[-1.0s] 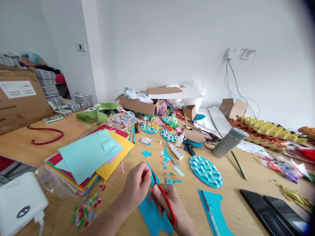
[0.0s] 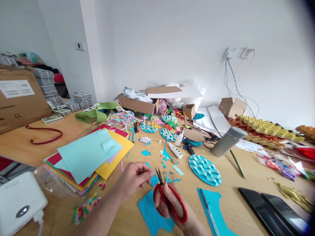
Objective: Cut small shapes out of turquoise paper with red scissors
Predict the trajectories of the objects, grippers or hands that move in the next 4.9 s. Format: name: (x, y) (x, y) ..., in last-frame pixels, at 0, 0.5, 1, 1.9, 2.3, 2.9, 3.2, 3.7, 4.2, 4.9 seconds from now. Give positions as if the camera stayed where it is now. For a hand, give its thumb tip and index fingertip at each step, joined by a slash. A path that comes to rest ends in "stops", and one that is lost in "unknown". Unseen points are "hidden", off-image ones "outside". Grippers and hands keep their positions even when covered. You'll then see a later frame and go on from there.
red-handled scissors: (167, 196) (165, 198) (165, 198) (164, 198) (165, 197) (165, 197) (164, 197) (164, 196) (161, 191) (163, 181)
left hand: (156, 174)/(153, 180) (154, 170)/(152, 179) (153, 168)/(153, 178) (152, 168)/(152, 179) (154, 168)/(153, 177) (154, 169)/(154, 176) (152, 170)/(150, 179) (152, 170)/(150, 178) (154, 169)/(153, 176) (154, 178)/(154, 178)
right hand: (163, 182)/(155, 208) (158, 186)/(153, 211) (159, 184)/(153, 208) (157, 187)/(152, 210) (159, 185)/(152, 206) (159, 184)/(152, 206) (156, 185)/(153, 206) (157, 182)/(152, 204) (151, 181)/(160, 192) (167, 184)/(165, 179)

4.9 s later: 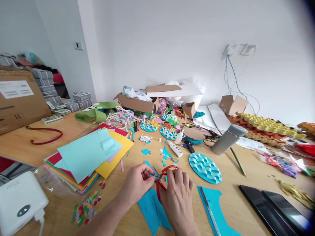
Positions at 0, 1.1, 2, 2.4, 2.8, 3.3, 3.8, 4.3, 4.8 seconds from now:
red-handled scissors: (162, 179) (161, 180) (160, 180) (168, 175) (158, 178) (158, 178) (159, 177) (169, 183) (167, 194)
palm-sized turquoise paper piece: (150, 168) (150, 168) (150, 168) (150, 168) (150, 168) (150, 168) (153, 169) (155, 165) (144, 156)
left hand: (154, 176)/(154, 176) (145, 176)/(147, 181) (142, 167)/(145, 172) outside (145, 215)/(147, 225) (144, 168)/(143, 158) (151, 171)/(147, 173) (155, 169)/(151, 174) (150, 163)/(146, 170)
right hand: (166, 182)/(164, 177) (163, 182)/(162, 177) (161, 182)/(162, 178) (166, 174)/(166, 175) (157, 180)/(158, 178) (159, 181)/(158, 179) (161, 180)/(159, 178) (160, 172)/(161, 172) (159, 178)/(153, 185)

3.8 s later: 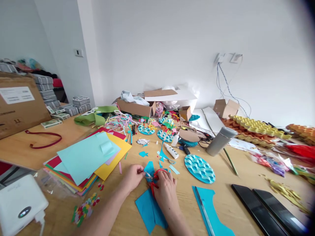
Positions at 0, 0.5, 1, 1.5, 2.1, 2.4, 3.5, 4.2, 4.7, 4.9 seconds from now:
red-handled scissors: (156, 178) (165, 182) (162, 193) (156, 197) (157, 196) stops
palm-sized turquoise paper piece: (150, 170) (150, 165) (141, 156) (143, 158) (144, 160) stops
left hand: (148, 172)/(145, 174) (151, 170)/(147, 175) (147, 164)/(143, 171) (149, 168)/(145, 175) (151, 170)/(148, 178) (151, 169)/(148, 178) (151, 171)/(146, 180) stops
right hand: (158, 181)/(156, 179) (156, 172)/(157, 173) (155, 177)/(149, 185) (146, 183)/(146, 199) (148, 179)/(145, 197) (149, 178)/(144, 195) (148, 177)/(145, 197) (149, 177)/(147, 201) stops

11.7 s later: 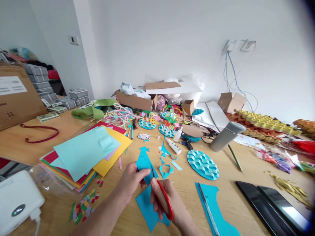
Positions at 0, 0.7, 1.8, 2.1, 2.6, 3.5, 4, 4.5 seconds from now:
palm-sized turquoise paper piece: (145, 165) (145, 165) (147, 170) stops
left hand: (152, 169)/(146, 176) (152, 170)/(147, 177) (152, 170)/(149, 170) (153, 171)/(150, 173) (153, 170)/(149, 174) (152, 170)/(149, 174) (154, 170)/(150, 176) (153, 170)/(150, 176)
right hand: (151, 177)/(152, 204) (153, 177)/(150, 202) (158, 174)/(151, 202) (157, 175)/(151, 204) (155, 174)/(152, 205) (151, 180)/(152, 207) (156, 174)/(151, 204) (156, 174)/(152, 204)

